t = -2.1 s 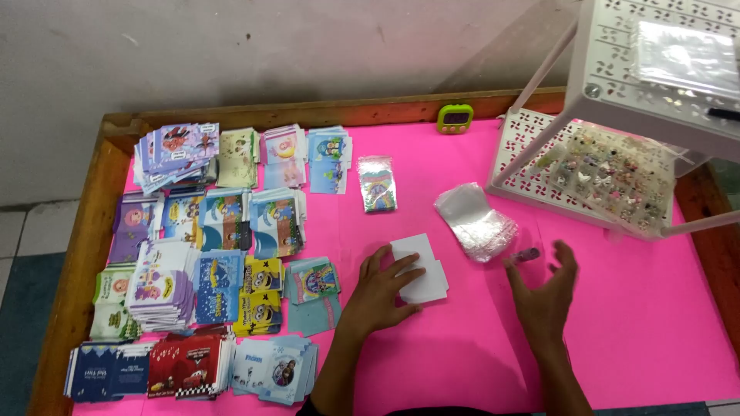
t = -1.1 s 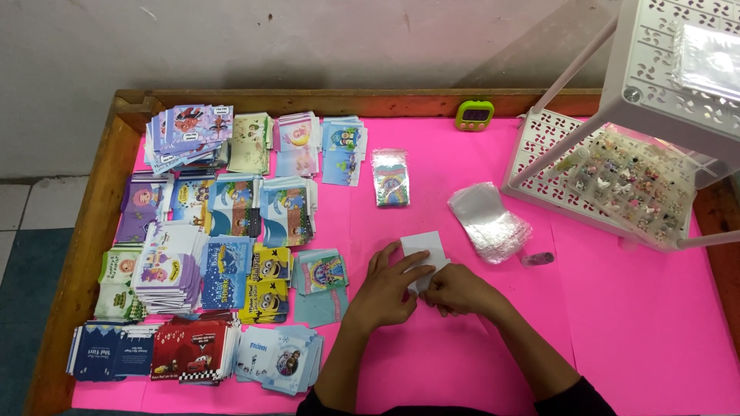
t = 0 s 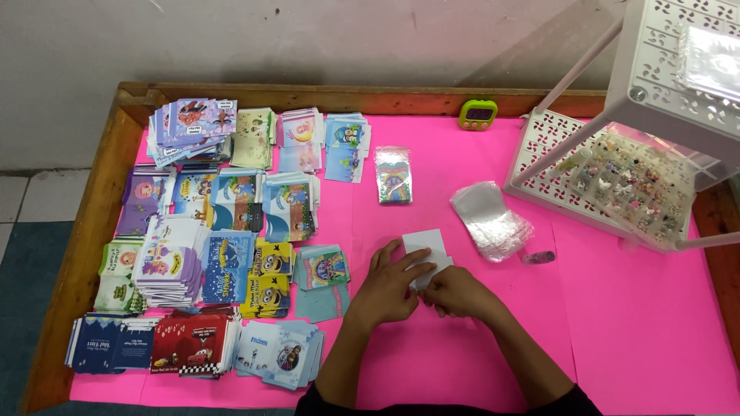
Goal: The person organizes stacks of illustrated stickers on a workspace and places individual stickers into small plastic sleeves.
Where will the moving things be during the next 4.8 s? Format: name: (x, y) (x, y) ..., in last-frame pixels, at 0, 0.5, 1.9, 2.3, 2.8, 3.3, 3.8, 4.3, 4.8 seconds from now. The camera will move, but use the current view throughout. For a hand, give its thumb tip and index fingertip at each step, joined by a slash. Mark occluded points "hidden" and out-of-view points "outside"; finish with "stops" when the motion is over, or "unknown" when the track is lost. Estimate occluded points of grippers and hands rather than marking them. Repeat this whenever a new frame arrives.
small light-blue illustrated paper envelope: (424, 258) (428, 260) (431, 285) stops
left hand: (409, 299)/(430, 270) (409, 296)/(430, 268) (424, 283)/(432, 261) stops
right hand: (423, 296)/(429, 306) (456, 290)/(462, 300) (444, 283)/(445, 257) (446, 283)/(444, 266) (434, 255)/(457, 270) (438, 262)/(454, 270) (456, 265)/(466, 275) (442, 276)/(447, 264) (441, 278)/(449, 267)

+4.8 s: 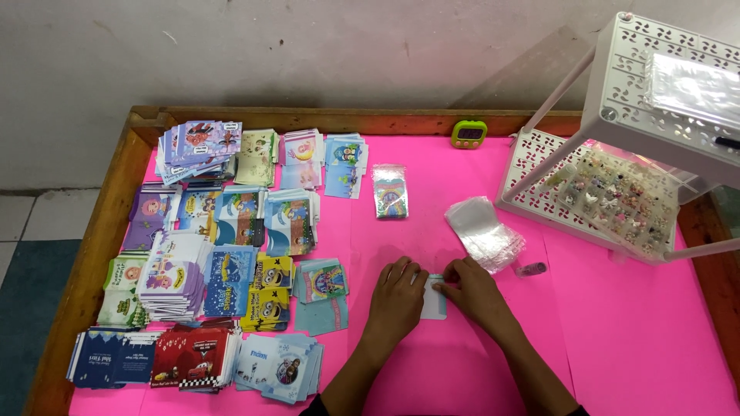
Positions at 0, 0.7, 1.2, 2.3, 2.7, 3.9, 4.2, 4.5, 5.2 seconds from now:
small light-blue illustrated paper envelope: (430, 297) (429, 303) (426, 303) (425, 312) (435, 303) (421, 303) (412, 288) (424, 275) (426, 300)
left hand: (419, 289)/(424, 276) (422, 280)/(422, 268) (426, 272)/(427, 272) (423, 276)/(423, 279) (424, 284)/(425, 284) (419, 265)/(421, 265) (401, 253)/(404, 257) (408, 253)/(411, 248) (425, 276)/(428, 276)
right hand: (438, 289)/(446, 278) (436, 285)/(441, 275) (432, 266)/(430, 269) (428, 269)/(427, 275) (445, 262)/(441, 268) (431, 273)/(427, 275) (438, 271)/(435, 274) (452, 261)/(447, 261) (434, 269)/(431, 276)

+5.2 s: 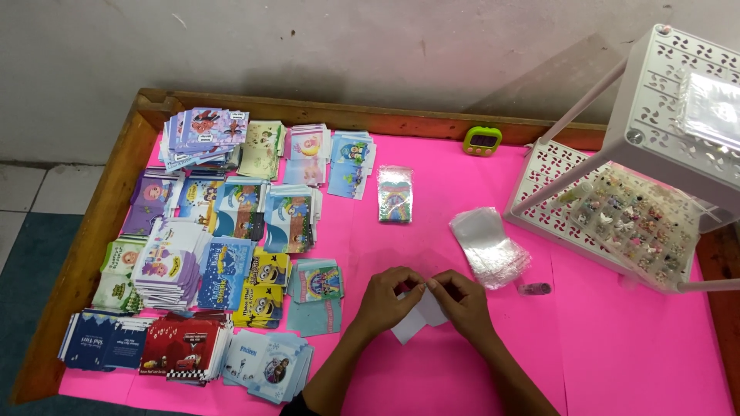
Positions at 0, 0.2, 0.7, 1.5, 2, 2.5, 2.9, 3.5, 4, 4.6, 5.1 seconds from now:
small light-blue illustrated paper envelope: (419, 312) (416, 317) (416, 326) (426, 312) (416, 320) (415, 325) (424, 323) (421, 323) (413, 319) (405, 302) (398, 280)
left hand: (420, 286)/(423, 287) (417, 291)/(418, 292) (422, 295)/(412, 296) (421, 285)/(421, 280) (422, 287)/(420, 285) (422, 291)/(419, 292) (422, 298)/(417, 298) (429, 288)/(422, 293) (419, 281)/(417, 281) (397, 264)/(397, 269) (370, 250)/(376, 249)
right hand: (430, 280)/(427, 288) (425, 287)/(424, 288) (426, 290)/(425, 292) (440, 276)/(439, 281) (430, 284)/(426, 288) (428, 286)/(426, 288) (436, 282)/(433, 286) (431, 282)/(430, 291) (427, 290)/(426, 291) (435, 290)/(432, 291) (427, 289)/(427, 267)

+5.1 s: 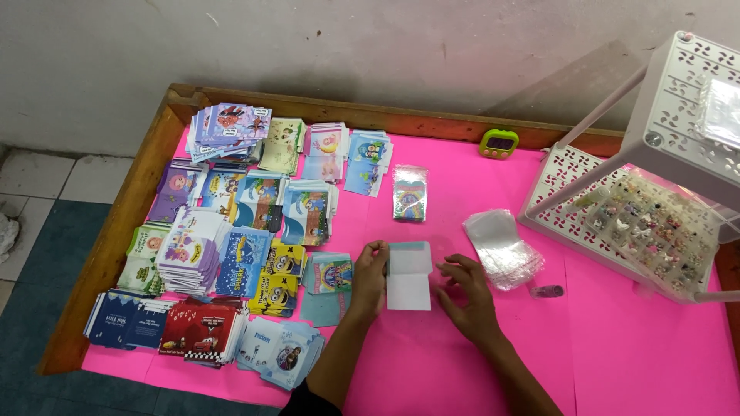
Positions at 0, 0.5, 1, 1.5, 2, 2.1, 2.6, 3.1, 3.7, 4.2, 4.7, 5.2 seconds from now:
small light-blue illustrated paper envelope: (409, 276) (428, 264) (440, 271) (444, 263) (448, 260) (451, 259) (460, 266) (449, 256) (438, 300) stops
left hand: (383, 245)/(388, 245) (413, 275)/(415, 243) (424, 278)/(427, 253) (426, 282)/(423, 254) (426, 276)/(424, 258) (431, 276)/(431, 257) (436, 275)/(437, 255) (427, 268)/(426, 246) (424, 272)/(436, 273) (435, 276)/(435, 276) stops
right hand: (437, 286)/(439, 263) (445, 284)/(444, 274) (451, 277)/(455, 262) (449, 274)/(477, 246) (445, 279)/(483, 246) (442, 282)/(483, 244) (444, 288)/(495, 245) (469, 274)/(513, 238) (447, 284)/(442, 274) (441, 283)/(441, 276) stops

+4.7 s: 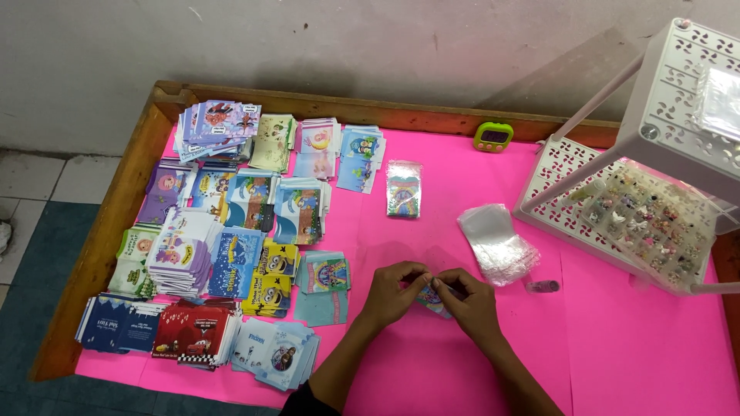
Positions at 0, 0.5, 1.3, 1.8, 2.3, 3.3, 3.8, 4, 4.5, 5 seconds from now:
small light-blue illustrated paper envelope: (432, 298) (434, 298) (417, 273) (432, 300) (407, 271) (429, 289) (420, 298) (418, 290) (426, 289) (448, 278)
single clear plastic sleeve: hidden hidden hidden hidden hidden (490, 242) (419, 277) (379, 250) (388, 246) (397, 249)
left hand: (428, 274)/(431, 274) (428, 274)/(431, 274) (398, 254)/(399, 250) (429, 275)/(430, 274) (388, 246)/(391, 247) (433, 291)/(425, 267) (414, 265)/(427, 254) (371, 245)/(382, 233) (381, 246)/(380, 235) (401, 254)/(400, 248)
right hand: (434, 283)/(434, 280) (434, 281)/(434, 277) (454, 272)/(454, 273) (438, 282)/(434, 285) (450, 286)/(448, 288) (463, 259)/(478, 247) (414, 301)/(409, 278) (435, 285)/(434, 270) (422, 293)/(432, 274) (450, 279)/(458, 268)

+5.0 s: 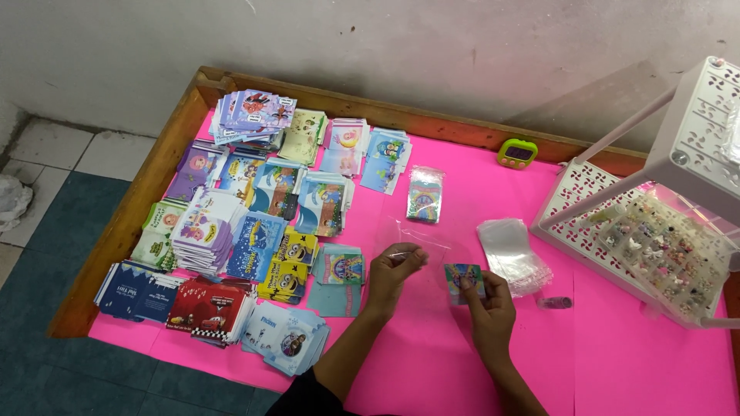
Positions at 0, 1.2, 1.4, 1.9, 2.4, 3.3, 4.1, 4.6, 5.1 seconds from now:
small light-blue illustrated paper envelope: (465, 283) (452, 287) (452, 286) (444, 266) (451, 261) (450, 258) (454, 263) (458, 267) (461, 269)
single clear plastic sleeve: (419, 248) (431, 255) (430, 252) (431, 253) (446, 254) (447, 253) (449, 257) (453, 260) (456, 260)
left hand: (423, 254)/(422, 248) (436, 266)/(437, 261) (437, 269)/(441, 261) (430, 263)/(428, 246) (435, 266)/(433, 268) (431, 263)/(433, 259) (431, 262)/(431, 256) (437, 268)/(438, 261) (441, 272)/(440, 263)
right hand: (467, 284)/(476, 275) (458, 290)/(461, 272) (458, 289)/(458, 272) (458, 288)/(462, 274) (465, 286)/(470, 273) (466, 285)/(466, 273) (467, 285)/(467, 280) (464, 287)/(472, 289) (466, 285)/(479, 270)

